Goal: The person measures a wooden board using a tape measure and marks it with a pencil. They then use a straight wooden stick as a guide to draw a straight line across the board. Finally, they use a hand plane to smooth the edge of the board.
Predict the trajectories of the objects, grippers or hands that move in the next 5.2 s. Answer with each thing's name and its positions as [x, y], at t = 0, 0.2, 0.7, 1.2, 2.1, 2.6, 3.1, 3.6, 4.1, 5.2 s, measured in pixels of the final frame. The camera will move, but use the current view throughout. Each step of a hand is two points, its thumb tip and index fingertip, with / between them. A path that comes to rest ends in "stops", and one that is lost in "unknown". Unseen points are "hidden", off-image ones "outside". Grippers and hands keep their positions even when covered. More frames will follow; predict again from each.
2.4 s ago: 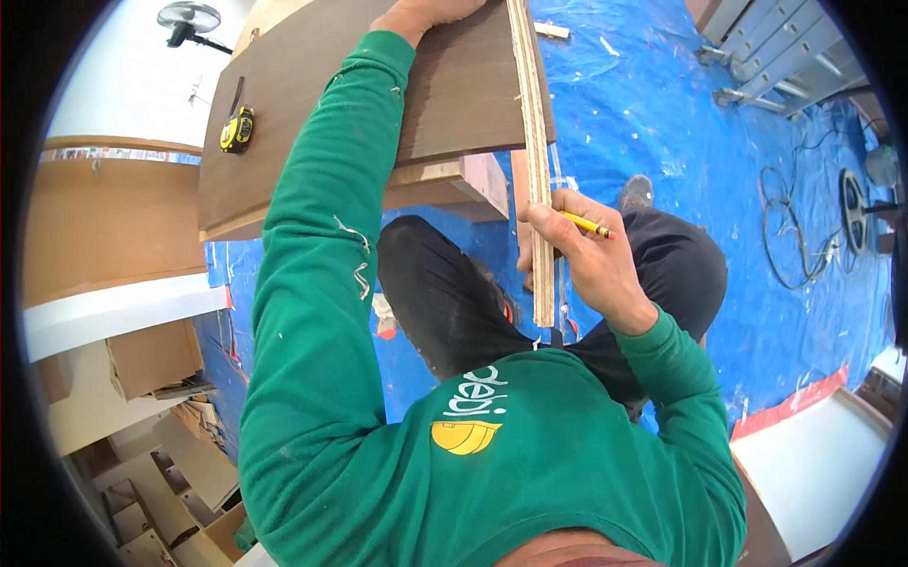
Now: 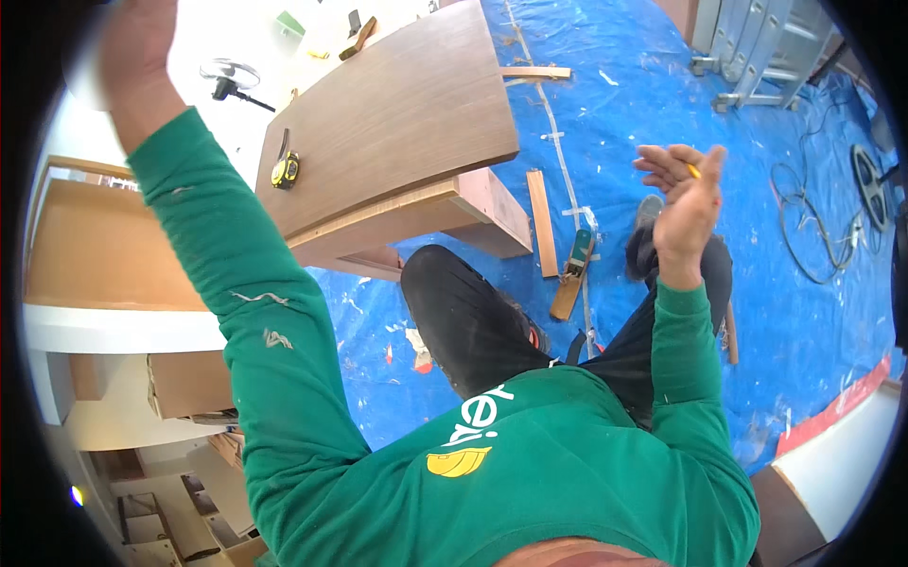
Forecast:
long plywood stick: hidden [393, 155] [495, 135] [502, 118] [496, 105] [504, 113] [508, 115] [509, 128] [514, 142] [511, 130]
yellow pencil: [692, 170] [655, 201] [561, 246] [562, 234] [556, 232] [561, 232] [564, 230] [561, 225] stops
right hand: [711, 152]/[663, 149] [644, 156]/[607, 170] [516, 245]/[517, 250] [516, 233]/[531, 246] [508, 234]/[527, 239] [514, 236]/[526, 238] [517, 236]/[527, 239] [516, 229]/[527, 235] stops

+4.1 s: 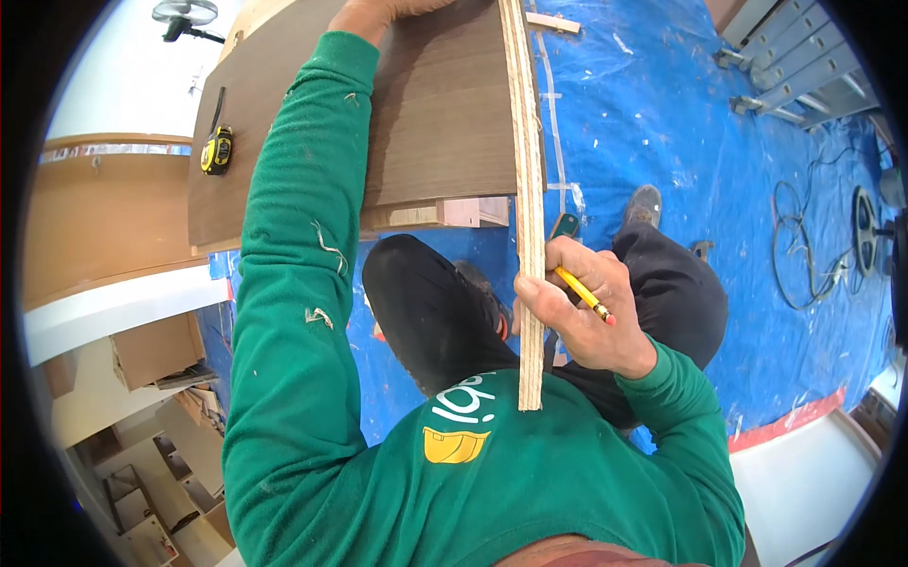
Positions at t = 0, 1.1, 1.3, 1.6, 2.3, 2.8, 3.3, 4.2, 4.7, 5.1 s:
long plywood stick: [526, 149] [524, 128] [521, 112] [519, 106] [513, 110] [517, 107] [517, 105] [528, 133] stops
left hand: outside [510, 18]/outside [501, 54]/outside [504, 62]/outside [497, 67]/outside unknown
right hand: [522, 288]/[537, 294] [521, 276]/[528, 282] [519, 275]/[524, 277] [518, 278]/[525, 283] [522, 286]/[534, 294] [516, 286]/[537, 294] [516, 287]/[534, 294] [523, 278]/[527, 287] stops

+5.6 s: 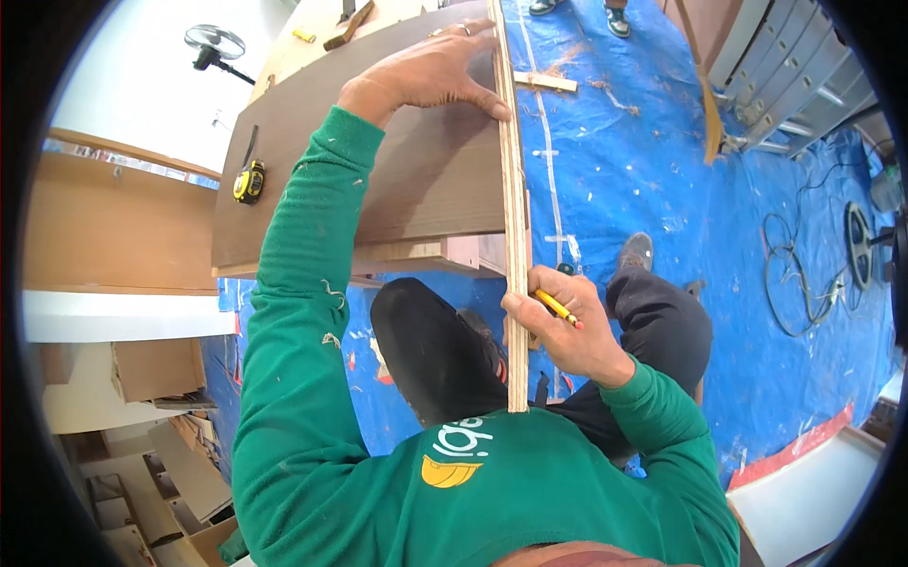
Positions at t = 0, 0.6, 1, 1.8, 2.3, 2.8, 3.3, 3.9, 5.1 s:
long plywood stick: [512, 170] [513, 162] [520, 168] [513, 162] [508, 159] [516, 177] [513, 173] [510, 174] [508, 194]
yellow pencil: [556, 306] [560, 308] [627, 82] outside outside [549, 60] [578, 216] [581, 234] [561, 224]
right hand: [511, 302]/[517, 311] [516, 299]/[521, 311] [581, 59]/[574, 63] outside outside/[521, 1] [527, 32]/[523, 51] [558, 215]/[551, 214] [552, 219]/[551, 215] [519, 230]/[540, 209]

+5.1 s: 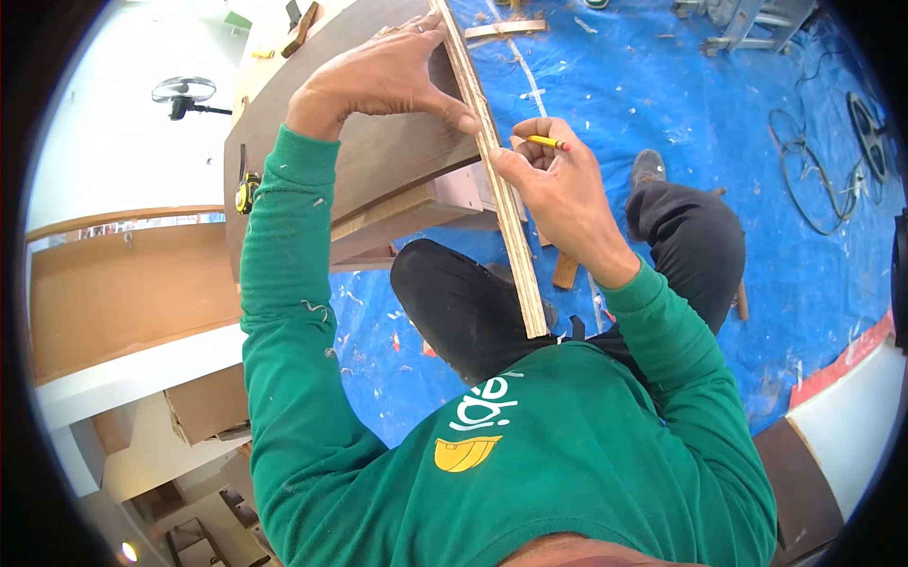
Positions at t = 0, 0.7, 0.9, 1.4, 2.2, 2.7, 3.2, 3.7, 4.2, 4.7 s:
long plywood stick: [482, 128] [484, 124] [483, 123] [485, 124] [501, 99] [477, 97] [483, 103] [477, 96] stops
yellow pencil: [542, 142] [558, 156] [555, 157] [554, 157] [497, 15] outside outside outside hidden hidden
left hand: [467, 129]/[453, 20] [477, 130]/[442, 11] [475, 128]/[439, 11] [473, 132]/[442, 19] [491, 137]/[445, 22] [482, 138]/[434, 24] unknown
right hand: [499, 156]/[519, 134] [531, 156]/[531, 143] [529, 155]/[529, 140] [526, 147]/[527, 136] outside outside outside outside outside outside

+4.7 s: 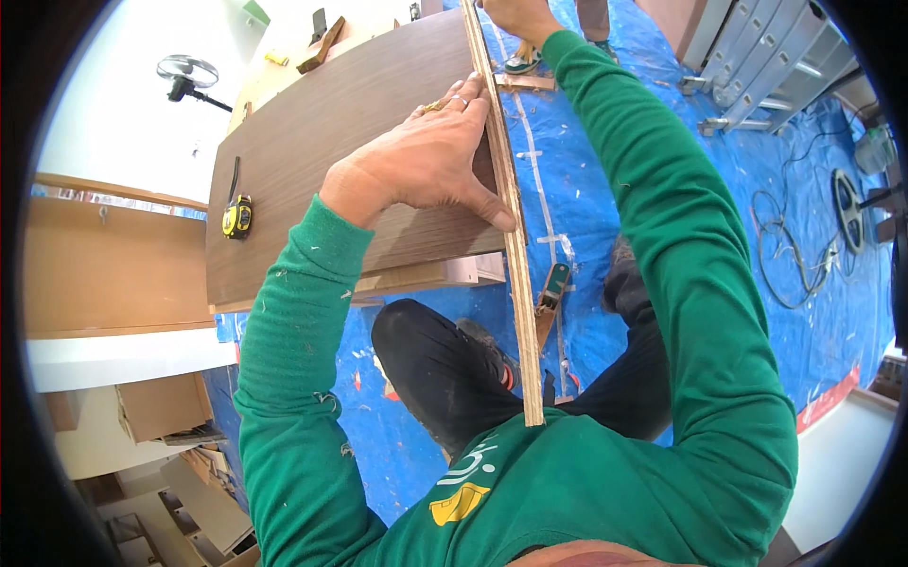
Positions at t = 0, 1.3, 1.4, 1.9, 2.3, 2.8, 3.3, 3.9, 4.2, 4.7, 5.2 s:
long plywood stick: [505, 173] [511, 191] [513, 195] [508, 195] [508, 195] [508, 195] [504, 167] [510, 184] [510, 191] [508, 187] [430, 177]
yellow pencil: hidden [575, 215] [577, 218] [579, 219] [579, 221] [610, 146] hidden hidden hidden [593, 281] [596, 293]
left hand: [500, 227]/[474, 85] [503, 207]/[482, 71] stops
right hand: outside [544, 224]/[551, 216] [541, 229]/[549, 221] [547, 229]/[548, 219] [544, 220]/[546, 212] [575, 145]/[564, 149] outside outside [484, 20]/[502, 28] [566, 287]/[566, 284] [584, 290]/[581, 282]

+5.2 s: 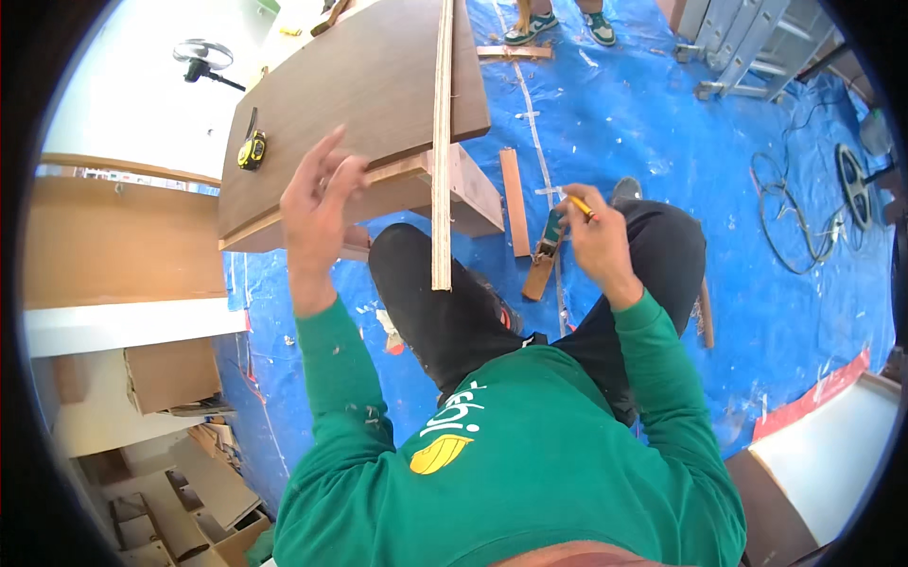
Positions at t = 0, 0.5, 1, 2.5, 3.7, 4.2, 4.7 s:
yellow pencil: [579, 204] [529, 236] [432, 250] [295, 143] [287, 150] stops
left hand: [356, 159]/[351, 133] [460, 252]/[464, 236] [428, 246]/[440, 238] [301, 141]/[289, 126] [529, 440]/[540, 464] [440, 150]/[460, 118] outside
right hand: [566, 201]/[565, 198] [529, 255]/[531, 255] [511, 287]/[514, 282] [580, 176]/[579, 166] [567, 203]/[583, 200] [588, 209]/[600, 209] [542, 275]/[564, 284]

